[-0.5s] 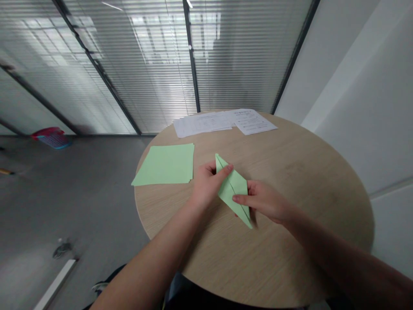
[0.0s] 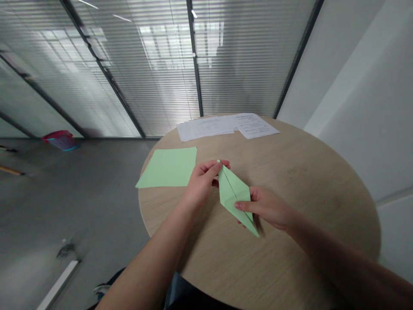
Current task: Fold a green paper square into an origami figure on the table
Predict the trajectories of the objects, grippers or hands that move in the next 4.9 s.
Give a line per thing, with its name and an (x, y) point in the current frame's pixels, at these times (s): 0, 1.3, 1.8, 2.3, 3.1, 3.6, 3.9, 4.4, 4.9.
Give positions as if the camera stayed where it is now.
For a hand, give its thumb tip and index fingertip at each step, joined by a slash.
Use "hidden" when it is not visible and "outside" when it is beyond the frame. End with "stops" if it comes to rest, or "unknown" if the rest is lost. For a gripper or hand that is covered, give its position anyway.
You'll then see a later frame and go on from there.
folded green origami paper: (236, 197) (250, 207) (245, 206) (244, 207) (243, 216) (244, 213) (241, 200) (242, 192) (245, 207)
left hand: (223, 162)/(228, 165) (229, 177)/(229, 166) (236, 168)/(241, 173) (233, 169)/(242, 172) (235, 176)/(236, 177) (239, 178)/(236, 184) (233, 171)/(233, 177) (225, 169)/(225, 174) (236, 201)/(236, 201)
right hand: (232, 207)/(233, 208) (241, 206)/(242, 209) (239, 198)/(242, 203) (237, 203)/(242, 206) (233, 211)/(235, 212) (232, 204)/(237, 213) (233, 201)/(236, 205) (239, 198)/(243, 202) (251, 207)/(249, 203)

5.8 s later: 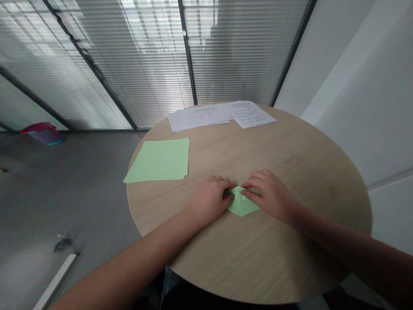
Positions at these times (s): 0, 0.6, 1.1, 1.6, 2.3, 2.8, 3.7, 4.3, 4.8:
left hand: (229, 195)/(234, 191) (235, 194)/(234, 196) (232, 200)/(232, 202) (230, 203)/(234, 205) (230, 207)/(233, 206) (231, 210)/(237, 207) (220, 212)/(227, 205) (234, 223)/(238, 207) (238, 220)/(237, 221)
right hand: (242, 192)/(242, 190) (244, 192)/(243, 196) (245, 198)/(240, 201) (246, 202)/(238, 204) (243, 205)/(239, 205) (261, 202)/(251, 205) (249, 206)/(249, 199) (248, 206)/(250, 199) (246, 220)/(244, 217)

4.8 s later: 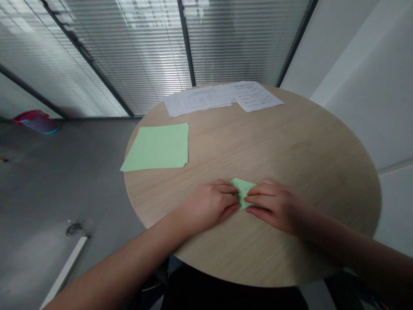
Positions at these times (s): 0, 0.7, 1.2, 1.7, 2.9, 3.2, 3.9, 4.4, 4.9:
left hand: (241, 208)/(239, 208) (241, 205)/(241, 206) (235, 198)/(240, 198) (234, 202)/(243, 202) (236, 211)/(241, 201) (234, 211)/(240, 200) (234, 220)/(239, 200) (234, 221)/(240, 200) (219, 217)/(218, 204)
right hand: (249, 207)/(246, 205) (247, 201)/(248, 206) (244, 193)/(250, 201) (244, 192)/(249, 199) (258, 190)/(265, 197) (265, 197)/(263, 199) (267, 207)/(257, 206) (252, 207)/(242, 201) (250, 208)/(240, 203)

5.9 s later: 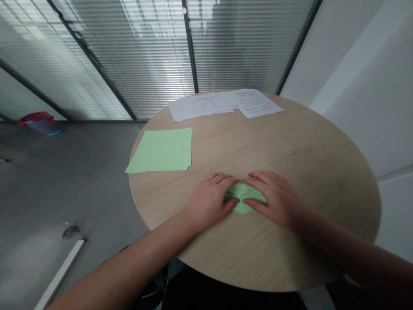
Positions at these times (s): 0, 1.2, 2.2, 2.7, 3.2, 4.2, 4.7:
folded green origami paper: (241, 196) (242, 207) (247, 209) (248, 209) stops
left hand: (236, 200)/(239, 186) (226, 217)/(236, 213) (240, 200)/(238, 194) (241, 197)/(238, 199) (241, 204)/(241, 203) (241, 205)/(241, 204) (242, 207)/(244, 203)
right hand: (247, 197)/(243, 183) (252, 218)/(253, 217) (249, 195)/(252, 198) (251, 198)/(254, 202) (252, 201)/(252, 208) (257, 202)/(247, 206) (256, 205)/(246, 207)

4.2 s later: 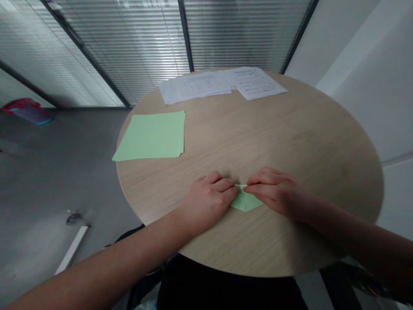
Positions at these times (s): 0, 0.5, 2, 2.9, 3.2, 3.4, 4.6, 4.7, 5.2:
left hand: (235, 194)/(236, 192) (237, 195)/(238, 192) (233, 194)/(234, 185) (237, 199)/(241, 190) (238, 199)/(242, 190) (233, 199)/(239, 191) (248, 220)/(247, 193) (248, 220)/(248, 193) (242, 210)/(245, 195)
right hand: (252, 190)/(242, 194) (251, 193)/(241, 195) (260, 190)/(252, 193) (259, 190)/(252, 191) (254, 192)/(246, 186) (261, 193)/(252, 190) (284, 196)/(274, 188) (276, 204)/(268, 196) (253, 209)/(248, 208)

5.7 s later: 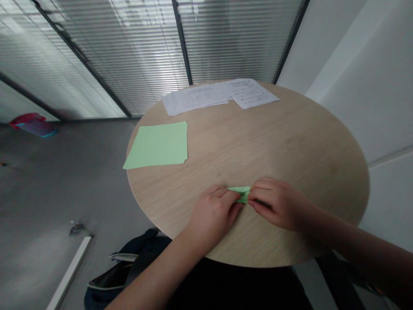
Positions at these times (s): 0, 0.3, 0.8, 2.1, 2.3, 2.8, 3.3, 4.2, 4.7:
left hand: (241, 204)/(240, 204) (236, 199)/(238, 200) (237, 203)/(239, 206) (240, 199)/(244, 195) (240, 198)/(245, 195) (241, 201)/(243, 196) (240, 210)/(244, 198) (241, 228)/(244, 202) (239, 233)/(244, 203)
right hand: (251, 201)/(251, 205) (249, 196)/(256, 202) (250, 200)/(253, 204) (250, 195)/(257, 202) (249, 195)/(258, 201) (249, 194)/(258, 202) (248, 194)/(257, 202) (262, 207)/(255, 204) (257, 205)/(253, 204)

